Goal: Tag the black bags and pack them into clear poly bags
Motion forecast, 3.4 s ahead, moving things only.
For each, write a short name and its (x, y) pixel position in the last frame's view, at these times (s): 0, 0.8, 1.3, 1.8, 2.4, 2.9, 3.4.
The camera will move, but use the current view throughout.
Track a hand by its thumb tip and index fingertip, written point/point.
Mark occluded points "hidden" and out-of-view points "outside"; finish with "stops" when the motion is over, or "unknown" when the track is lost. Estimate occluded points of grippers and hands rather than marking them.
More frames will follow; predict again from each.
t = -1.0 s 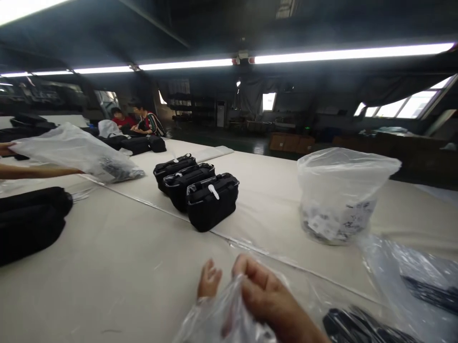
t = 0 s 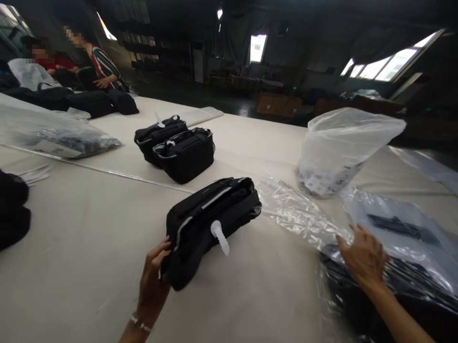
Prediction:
black fabric bag: (209, 227) (232, 303) outside outside outside outside (297, 333)
left hand: (171, 258)/(170, 251) (189, 281)/(183, 263) (217, 296)/(218, 279) outside outside outside (269, 304)/(261, 284)
right hand: (335, 234)/(345, 225) (306, 312)/(286, 301) (290, 273)/(275, 269) outside outside outside (340, 332)/(334, 330)

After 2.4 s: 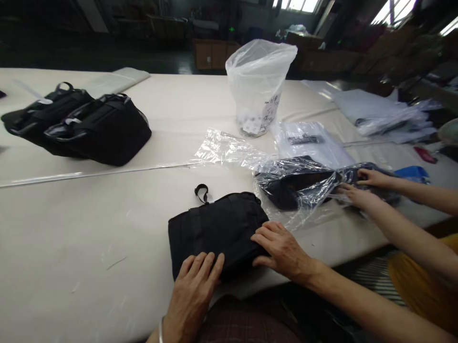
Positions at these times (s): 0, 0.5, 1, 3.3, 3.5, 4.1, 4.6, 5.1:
black fabric bag: (218, 238) (223, 253) (232, 220) hidden hidden hidden (205, 196) (205, 196)
clear poly bag: (229, 152) (229, 152) (229, 152) (233, 145) (227, 141) (195, 149) (196, 151) (201, 156)
left hand: (208, 274)/(223, 257) (208, 268)/(206, 275) (215, 216)/(211, 208) unknown
right hand: (253, 266)/(253, 244) (252, 264)/(254, 265) (255, 207)/(252, 208) (259, 167)/(254, 163) (255, 156)/(254, 161) (220, 171)/(226, 168) (213, 151)/(218, 156) (206, 179)/(210, 174)

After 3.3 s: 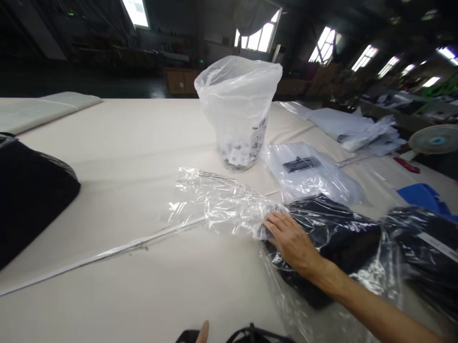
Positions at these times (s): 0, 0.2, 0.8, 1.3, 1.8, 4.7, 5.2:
clear poly bag: (222, 203) (212, 200) (151, 222) (154, 224) (162, 238) outside outside
right hand: (270, 236)/(261, 228) (261, 219)/(259, 225) (204, 253)/(214, 248) (186, 228)/(198, 230) (176, 300)/(183, 278) outside outside

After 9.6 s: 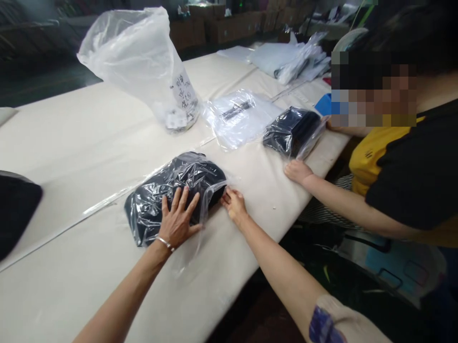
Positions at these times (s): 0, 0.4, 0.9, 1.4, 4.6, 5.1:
black fabric bag: (175, 198) (156, 190) (155, 186) (155, 174) hidden (188, 194)
clear poly bag: (179, 204) (158, 196) (155, 190) (157, 178) (190, 208) (190, 208)
black fabric bag: (14, 210) (14, 210) (14, 210) (14, 210) outside outside
left hand: (199, 220)/(196, 193) (174, 204)/(167, 177) (170, 190)/(162, 165) (186, 186)/(180, 163) outside outside
right hand: (226, 184)/(230, 191) (198, 185)/(202, 188) (197, 196)/(207, 194) (195, 181)/(198, 181) unknown

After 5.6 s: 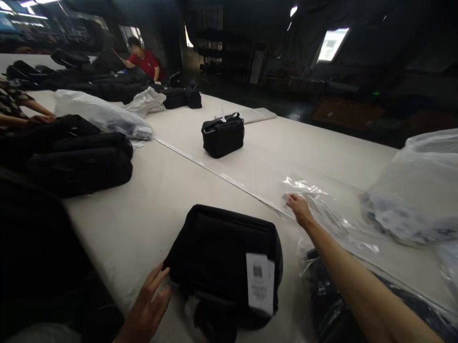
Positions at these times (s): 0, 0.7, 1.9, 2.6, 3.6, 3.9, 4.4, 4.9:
black fabric bag: (225, 262) (226, 262) (229, 288) (231, 297) (253, 289) (251, 298) (244, 298) (258, 291)
white paper hang tag: (260, 281) outside (185, 251) (271, 245) (271, 245) (277, 252) (261, 257) (266, 256)
left hand: (164, 293)/(175, 285) (192, 271)/(194, 262) (208, 265)/(209, 252) outside/(226, 321) (232, 267)/(240, 251) (252, 250)/(248, 251) (239, 250)/(239, 257) (263, 272)/(252, 287)

